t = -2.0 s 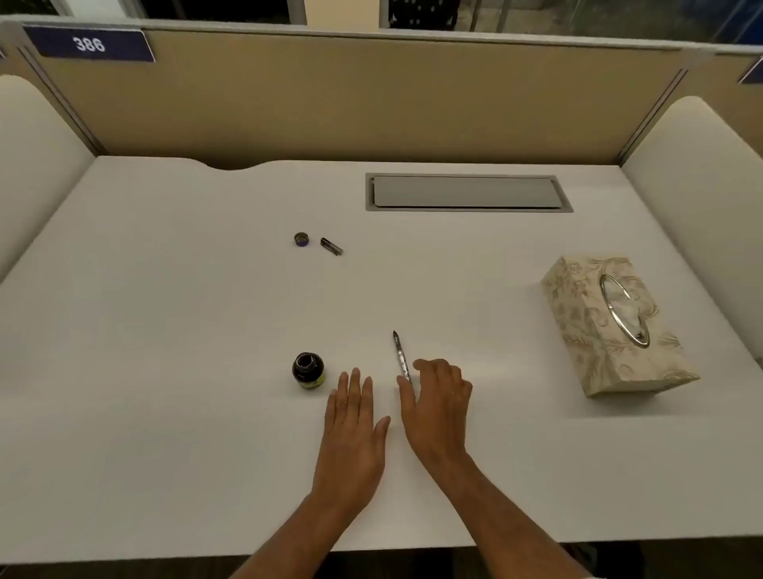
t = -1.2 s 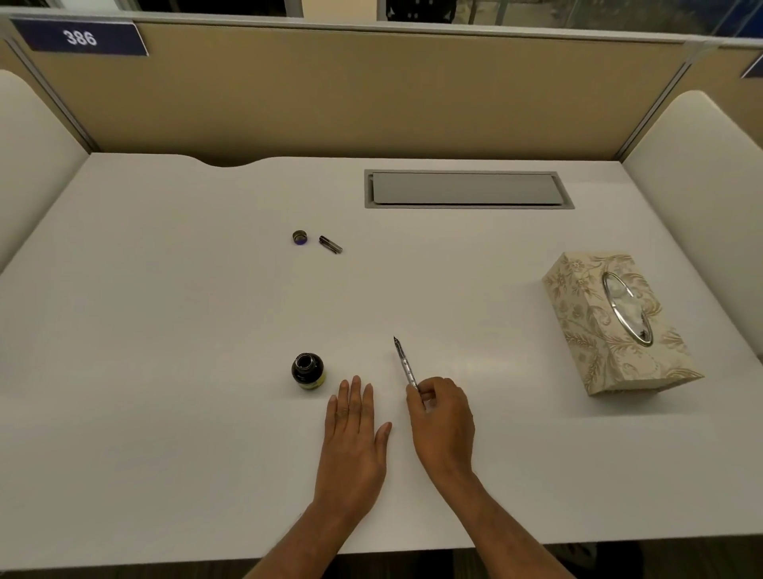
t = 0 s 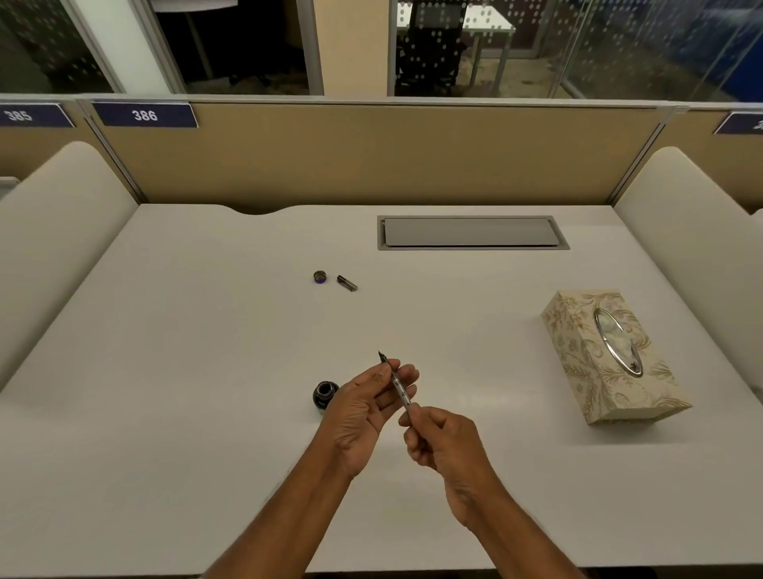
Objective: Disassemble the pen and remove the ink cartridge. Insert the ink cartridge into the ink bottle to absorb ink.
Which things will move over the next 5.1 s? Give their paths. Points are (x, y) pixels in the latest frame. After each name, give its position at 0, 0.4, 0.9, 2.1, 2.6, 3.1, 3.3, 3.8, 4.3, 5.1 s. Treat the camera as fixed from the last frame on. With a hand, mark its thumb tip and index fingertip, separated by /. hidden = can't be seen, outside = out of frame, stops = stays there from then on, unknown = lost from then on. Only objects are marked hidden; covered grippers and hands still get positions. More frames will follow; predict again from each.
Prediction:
pen nib section with red-tipped ink cartridge: (391, 371) (386, 370) (382, 369) (390, 380) (387, 381) (369, 375) (362, 373) (365, 401) (362, 403) (360, 405)
silver pen barrel: (408, 407) (408, 400) (404, 399) (420, 427) (423, 433) (430, 429) (440, 426) (421, 405) stops
left hand: (388, 371)/(401, 367) (382, 368)/(394, 362) (375, 366)/(388, 359) (380, 370)/(395, 363) (376, 371)/(390, 364) (353, 362)/(365, 355) (346, 362)/(357, 354) (349, 384)/(360, 377) (346, 387)/(356, 380) (344, 389)/(355, 382)
right hand: (412, 406)/(399, 426) (409, 402)/(404, 411) (395, 399)/(395, 401) (403, 409)/(402, 412) (410, 410)/(409, 407) (434, 435)/(437, 425) (438, 428)/(442, 423) (424, 409)/(420, 410) (420, 412)/(422, 409) (415, 406)/(428, 394)

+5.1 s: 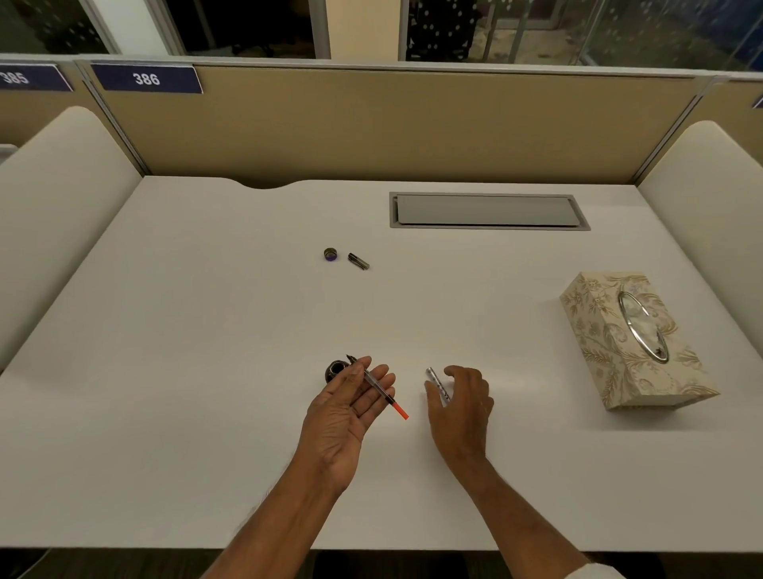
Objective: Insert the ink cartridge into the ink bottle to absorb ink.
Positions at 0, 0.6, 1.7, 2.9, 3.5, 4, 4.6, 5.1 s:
pen nib section with red-tipped ink cartridge: (377, 386) (373, 394) (352, 371) (342, 365) stops
left hand: (361, 369)/(371, 362) (353, 380)/(365, 371) (350, 370)/(364, 363) (345, 365)/(356, 360) (345, 367)/(357, 360) (345, 365)/(358, 359) stops
right hand: (430, 387)/(443, 375) (395, 406)/(385, 431) (371, 377)/(367, 387) (356, 365)/(351, 363) (351, 365)/(349, 363) (350, 365)/(347, 365) (352, 363)/(348, 363) (350, 361)/(352, 369)

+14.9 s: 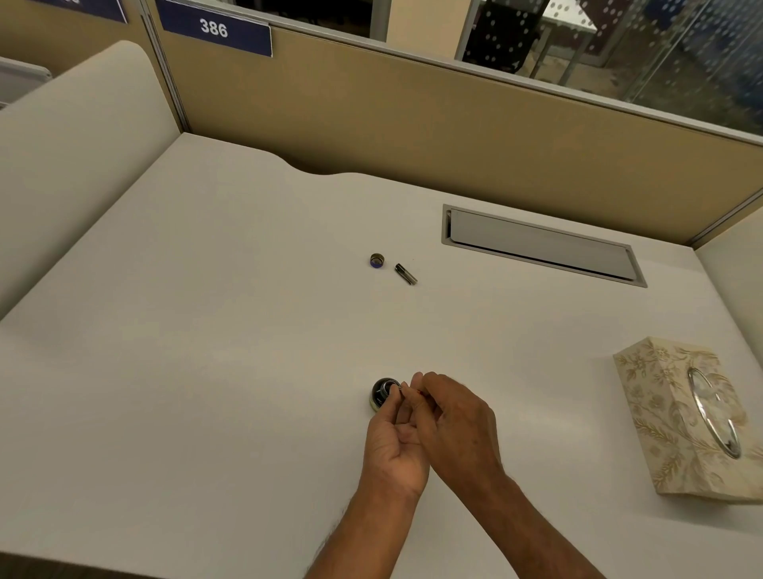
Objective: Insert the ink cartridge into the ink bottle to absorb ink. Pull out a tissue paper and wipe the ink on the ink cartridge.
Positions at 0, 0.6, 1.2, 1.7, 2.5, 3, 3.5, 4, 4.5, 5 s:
pen nib section with red-tipped ink cartridge: (401, 392) (402, 393) (406, 396) (412, 400) (428, 414) (421, 400) (422, 397) (436, 406) (531, 426) (652, 443)
left hand: (407, 387)/(424, 381) (410, 386)/(431, 381) (413, 387)/(437, 386) (420, 393)/(442, 391) (427, 408)/(445, 414) (423, 410)/(433, 409) (428, 400)/(440, 409) (441, 403)/(453, 411) (537, 415)/(544, 422) (655, 430)/(661, 437)
right hand: (415, 391)/(423, 410) (412, 390)/(418, 403) (416, 393)/(424, 407) (425, 402)/(428, 411) (436, 428)/(431, 424) (432, 430)/(426, 437) (428, 436)/(415, 445) (438, 442)/(421, 456) (640, 471)/(622, 487) outside

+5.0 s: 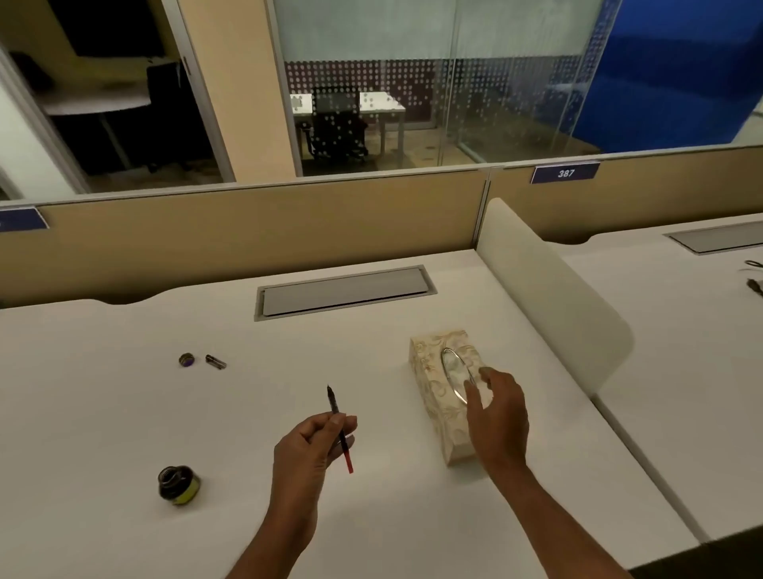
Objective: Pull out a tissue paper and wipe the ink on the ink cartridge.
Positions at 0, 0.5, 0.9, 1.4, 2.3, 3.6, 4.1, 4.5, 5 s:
pen nib section with red-tipped ink cartridge: (341, 430) (417, 390) (437, 383) (438, 382) (438, 382) (432, 374) (347, 416) (220, 451) (156, 466)
white tissue paper: (457, 372) (457, 372) (457, 372) (457, 367) (457, 366) (461, 340) (377, 367) (255, 397) (169, 420)
left hand: (339, 419)/(350, 422) (422, 375)/(426, 386) (439, 366)/(445, 377) (441, 367)/(445, 380) (441, 367)/(446, 379) (429, 359)/(439, 366) (347, 401)/(361, 404) (218, 433)/(247, 432) (156, 450)/(183, 451)
right hand: (470, 386)/(478, 375) (458, 381)/(468, 374) (461, 380)/(466, 378) (466, 376)/(465, 376) (455, 373)/(460, 370) (466, 337)/(460, 340) (383, 356)/(367, 350) (266, 378)/(243, 375) (166, 390)/(169, 376)

